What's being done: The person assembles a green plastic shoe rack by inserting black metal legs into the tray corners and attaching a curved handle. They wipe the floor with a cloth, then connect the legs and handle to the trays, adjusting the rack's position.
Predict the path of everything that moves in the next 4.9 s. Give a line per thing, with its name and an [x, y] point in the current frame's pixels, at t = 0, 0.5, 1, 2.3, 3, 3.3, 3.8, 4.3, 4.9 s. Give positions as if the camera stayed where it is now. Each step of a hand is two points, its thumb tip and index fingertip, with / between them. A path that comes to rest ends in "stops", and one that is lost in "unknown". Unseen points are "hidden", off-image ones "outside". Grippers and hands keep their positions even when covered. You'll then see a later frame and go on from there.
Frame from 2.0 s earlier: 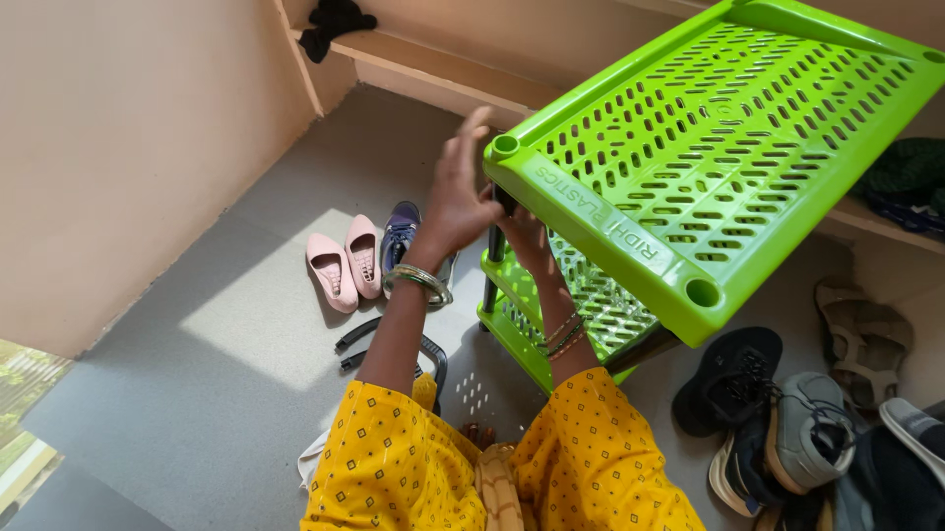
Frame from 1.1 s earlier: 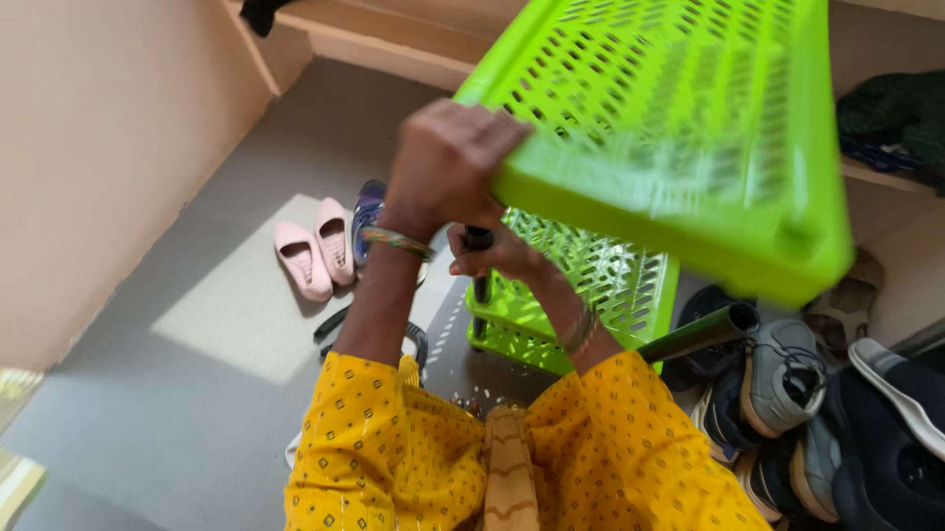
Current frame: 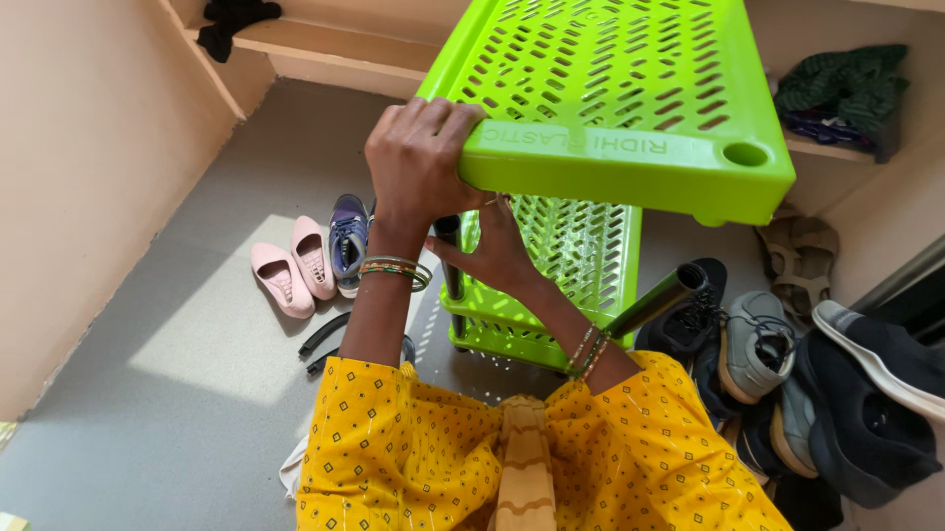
green perforated plastic tray: [602, 66] [645, 61] [635, 59] [606, 93] [583, 72] [591, 73] [597, 75] [625, 89] [623, 96]
green plastic shoe rack: [549, 265] [565, 252] [555, 242] [513, 200] [520, 214] [538, 224] [536, 220] [563, 232] [579, 238]
black tube leg: hidden hidden hidden [410, 127] [410, 127] [394, 179] [397, 173] [407, 167] [382, 172]
black tube leg: [450, 258] [489, 279] [527, 321] hidden [739, 238] stops
left hand: [498, 165]/[478, 121] [491, 121]/[490, 86] [466, 110]/[458, 78] [789, 287]/[788, 208] [368, 144]/[358, 125] [372, 140]/[315, 106] [380, 111]/[346, 82] [412, 139]/[404, 118] [417, 152]/[413, 147]
right hand: [431, 246]/[453, 186] [446, 271]/[449, 244] [468, 311]/[473, 305] [594, 190]/[591, 179] [618, 183]/[611, 180] [696, 179]/[683, 170] [705, 171]/[689, 145] [610, 164]/[630, 152] [457, 151]/[449, 133]

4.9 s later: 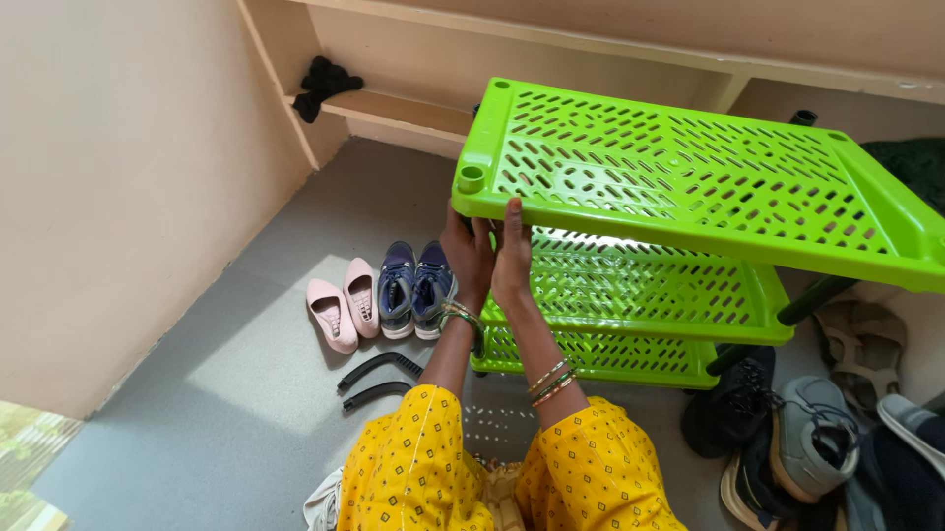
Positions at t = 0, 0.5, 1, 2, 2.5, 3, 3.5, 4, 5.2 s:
green perforated plastic tray: [676, 168] [658, 168] [667, 155] [672, 153] [674, 141] [675, 117] [635, 109] [655, 135] [294, 240]
green plastic shoe rack: [628, 295] [611, 297] [599, 281] stops
black tube leg: [472, 226] [457, 229] [457, 234] [455, 257] [464, 251] [521, 263] [563, 305] [568, 312] [568, 312]
left hand: [480, 205]/[475, 200] [469, 203]/[465, 196] [478, 211]/[466, 194] [464, 201]/[458, 194] [490, 219]/[472, 190] [536, 256]/[532, 228] [585, 312]/[599, 289] [456, 209]/[453, 193] [214, 387]/[219, 404]
right hand: [516, 207]/[508, 190] [499, 206]/[498, 190] [503, 203]/[501, 185] [514, 197]/[513, 177] [517, 192]/[511, 164] [489, 216]/[482, 204] [473, 235]/[461, 219] [476, 228]/[462, 209] [375, 320]/[378, 318]

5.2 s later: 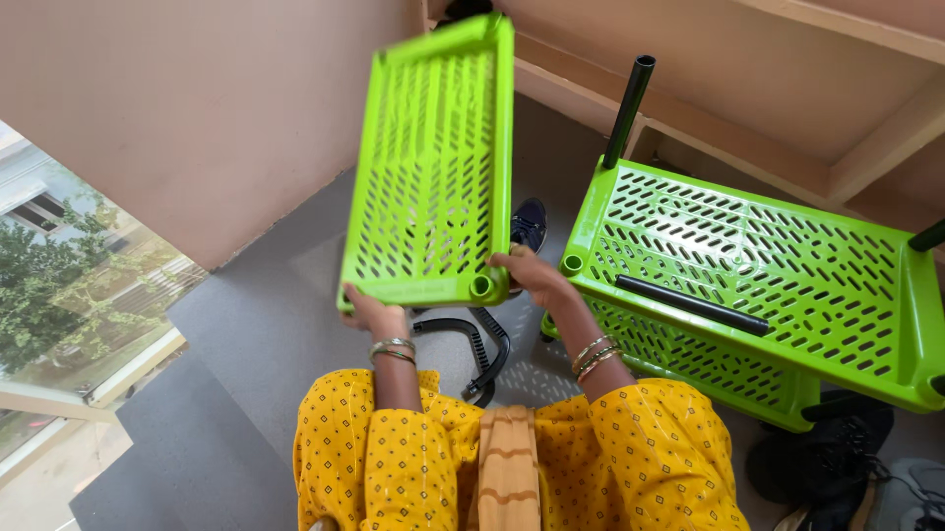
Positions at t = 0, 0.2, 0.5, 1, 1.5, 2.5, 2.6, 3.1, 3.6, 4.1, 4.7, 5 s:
green perforated plastic tray: [431, 165] [446, 248] [453, 250] [468, 266] [471, 265] [475, 258] [475, 258] [475, 254] [480, 280] stops
green plastic shoe rack: [738, 273] [738, 273] [738, 273] [738, 273] [738, 273] [738, 273] [738, 273] [738, 273] [738, 273] [804, 280] [797, 281] [791, 295]
left hand: [343, 284]/[343, 299] [370, 329]/[372, 347] [376, 328]/[372, 345] [396, 318]/[375, 339] [455, 328]/[426, 362] [463, 329]/[424, 363] [464, 327]/[425, 360] [472, 318]/[427, 329] [533, 259]/[524, 249] [706, 312]/[702, 297] [928, 349]/[941, 334] [819, 342]/[846, 312]
right hand: [490, 258]/[491, 257] [495, 284]/[492, 289] [506, 303]/[504, 311] [511, 324]/[516, 335] [495, 343]/[504, 331] [497, 358]/[503, 346] [496, 358]/[502, 346] [497, 356]/[500, 341] [542, 310]/[540, 302] [778, 390]/[785, 357] [932, 406]/[931, 390] [827, 381]/[832, 350]

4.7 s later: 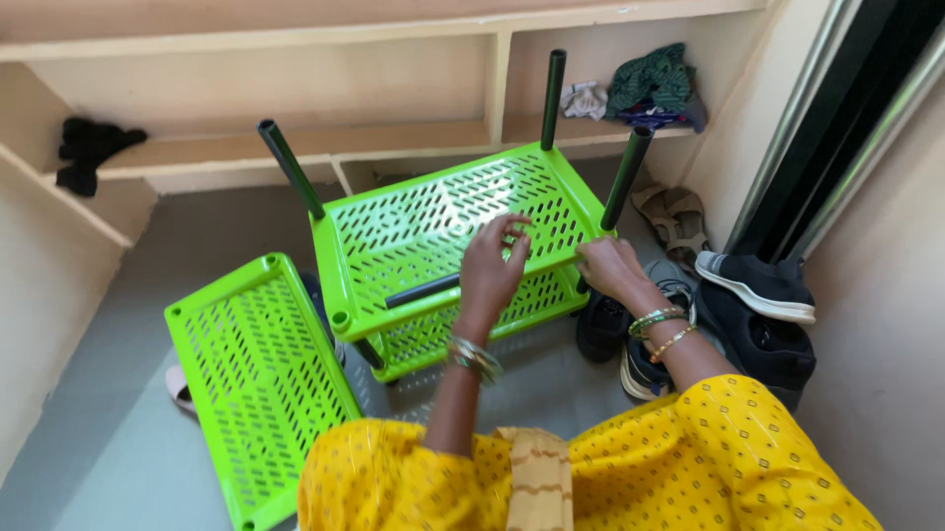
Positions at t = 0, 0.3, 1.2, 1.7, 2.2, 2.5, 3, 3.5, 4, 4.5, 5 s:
green plastic shoe rack: [458, 236] [463, 247] [439, 246] [435, 256] stops
black tube leg: [625, 177] [625, 177] [625, 177] [625, 177] [599, 226] [584, 254] stops
left hand: [525, 239]/[525, 225] [490, 270]/[488, 240] [397, 297]/[418, 278] [443, 329]/[440, 263] [596, 275]/[584, 235] [597, 288]/[596, 247] [586, 305]/[584, 279] [592, 293]/[593, 270] [611, 270]/[606, 250] [607, 269]/[594, 268] [608, 269]/[595, 267]
right hand: [583, 261]/[578, 251] [534, 285]/[524, 262] [491, 305]/[476, 290] [487, 270]/[484, 247] [573, 235]/[576, 213] [587, 217]/[590, 217] [599, 203]/[594, 223] [581, 214]/[595, 218] [577, 224]/[589, 240] [580, 232]/[581, 238] [580, 233]/[582, 239]

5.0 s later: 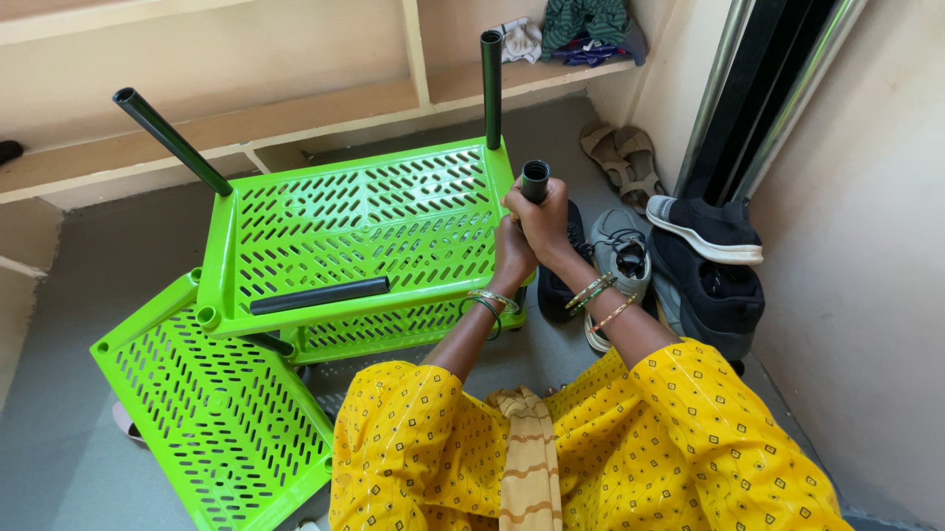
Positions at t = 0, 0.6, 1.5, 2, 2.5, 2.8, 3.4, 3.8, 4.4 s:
left hand: [546, 226]/[534, 226] [544, 231]/[543, 205] [553, 199]/[540, 213] [538, 190]/[529, 211] [537, 241]/[542, 214] [533, 239]/[526, 215] [531, 236]/[514, 206] [535, 249]/[518, 211] [526, 250]/[520, 220]
right hand: [509, 194]/[511, 200] [540, 277]/[521, 214] [519, 289]/[498, 227] [518, 269]/[512, 228] [513, 289]/[509, 233] [516, 286]/[506, 226] [515, 268]/[508, 219] [522, 289]/[502, 220] [516, 282]/[510, 241]

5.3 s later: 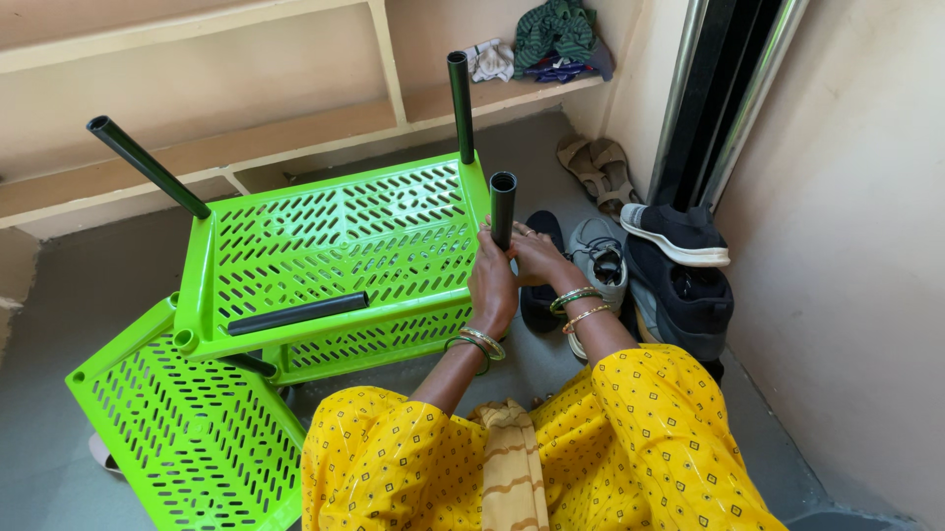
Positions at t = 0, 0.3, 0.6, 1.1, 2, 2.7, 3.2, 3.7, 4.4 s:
left hand: [504, 250]/[486, 231] [512, 255]/[490, 229] [512, 239]/[500, 213] [508, 241]/[485, 222] [507, 241]/[497, 225] [504, 236]/[483, 222] [496, 247]/[483, 215] [497, 244]/[479, 216] [493, 233]/[479, 214]
right hand: [508, 287]/[485, 239] [506, 294]/[487, 248] [499, 299]/[489, 243] [502, 275]/[493, 255] [498, 296]/[491, 249] [498, 275]/[492, 239] [497, 293]/[494, 256] [492, 279]/[488, 245] [523, 264]/[504, 207]

